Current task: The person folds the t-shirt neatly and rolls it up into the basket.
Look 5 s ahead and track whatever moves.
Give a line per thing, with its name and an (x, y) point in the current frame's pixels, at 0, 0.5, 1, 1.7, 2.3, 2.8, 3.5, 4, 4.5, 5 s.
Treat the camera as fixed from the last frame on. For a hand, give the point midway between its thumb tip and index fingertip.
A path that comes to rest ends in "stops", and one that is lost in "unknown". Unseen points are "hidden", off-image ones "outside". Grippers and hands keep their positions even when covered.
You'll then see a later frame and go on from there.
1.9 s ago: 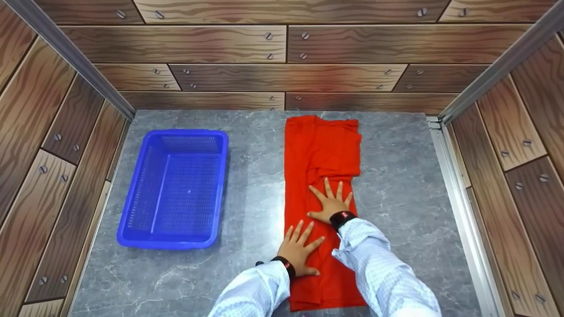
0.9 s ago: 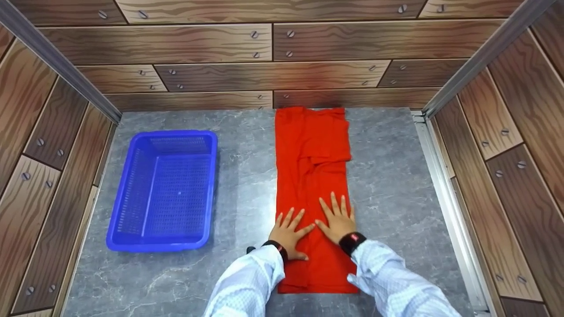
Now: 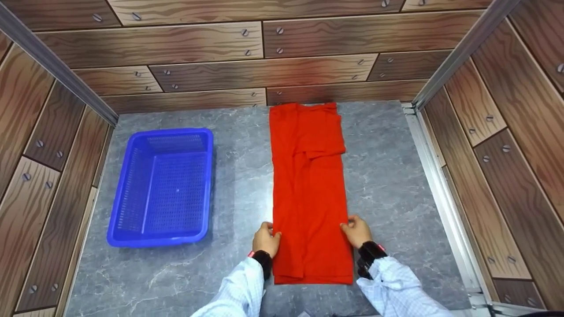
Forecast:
red t-shirt: (308, 189) (309, 191) (308, 197) (307, 181) (307, 171) (306, 171) (306, 172) (304, 185) (301, 199) (301, 207)
left hand: (285, 232) (286, 264) (285, 278) (281, 234) (286, 201) (288, 202) unknown
right hand: (351, 224) (343, 260) (346, 280) (347, 230) (341, 197) (340, 193) (321, 211) (319, 226) (318, 240) (314, 254)

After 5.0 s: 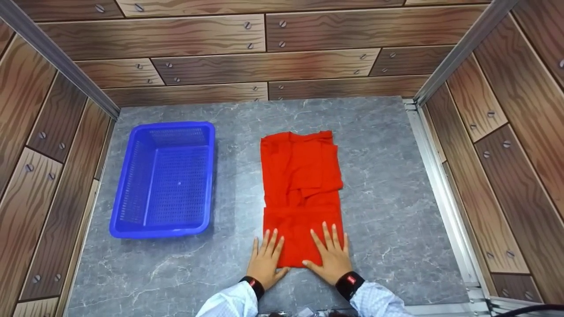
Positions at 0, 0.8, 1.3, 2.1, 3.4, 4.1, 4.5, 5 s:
red t-shirt: (302, 201) (301, 195) (302, 192) (301, 185) (299, 189) (301, 194) stops
left hand: (296, 255) (294, 248) (282, 244) (276, 228) (273, 203) (275, 211) (272, 212) (286, 212)
right hand: (314, 248) (335, 247) (341, 233) (347, 230) (344, 197) (345, 205) (350, 203) (325, 206)

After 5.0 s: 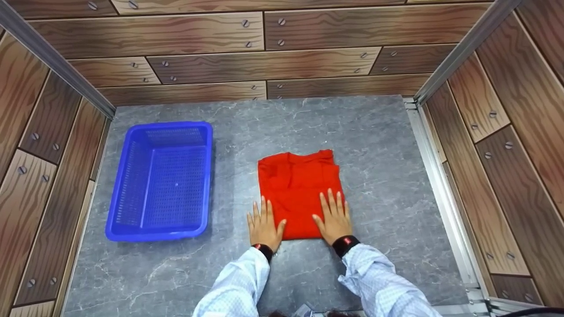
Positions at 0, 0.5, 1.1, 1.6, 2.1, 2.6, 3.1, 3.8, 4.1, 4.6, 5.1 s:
red t-shirt: (300, 195) (300, 195) (300, 195) (301, 195) (300, 203) (301, 201) (303, 199) (301, 197) (299, 195) (298, 207) (298, 211)
left hand: (286, 213) (288, 223) (282, 232) (277, 233) (272, 229) (278, 225) (280, 214) (275, 201) (273, 197) (270, 202) (276, 200)
right hand: (325, 207) (323, 212) (331, 226) (343, 226) (343, 229) (344, 214) (349, 201) (344, 195) (342, 193) (342, 199) (335, 193)

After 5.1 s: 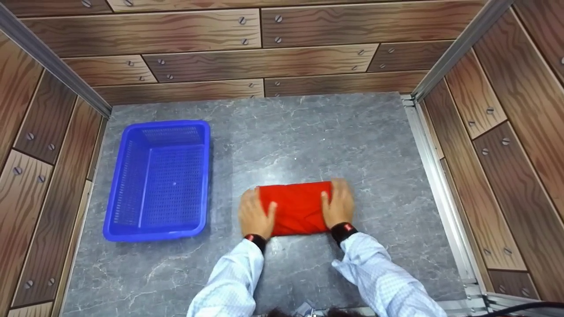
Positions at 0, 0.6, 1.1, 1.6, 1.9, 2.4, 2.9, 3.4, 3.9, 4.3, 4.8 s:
red t-shirt: (297, 209) (296, 209) (297, 209) (296, 210) (293, 209) (282, 197) (266, 178) (229, 168) (201, 173) (181, 181) (166, 187)
left hand: (275, 199) (292, 212) (266, 204) (271, 213) (267, 212) (252, 197) (235, 182) (194, 173) (167, 180) (147, 187) (131, 194)
right hand: (333, 190) (316, 204) (345, 195) (336, 208) (333, 205) (326, 190) (313, 169) (277, 161) (253, 166) (235, 171) (221, 179)

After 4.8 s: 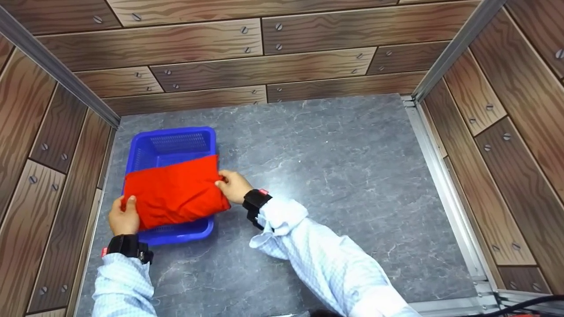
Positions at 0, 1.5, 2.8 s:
red t-shirt: (175, 192) (172, 203) (174, 205)
left hand: (141, 200) (155, 205) (154, 205)
right hand: (227, 182) (204, 205) (213, 190)

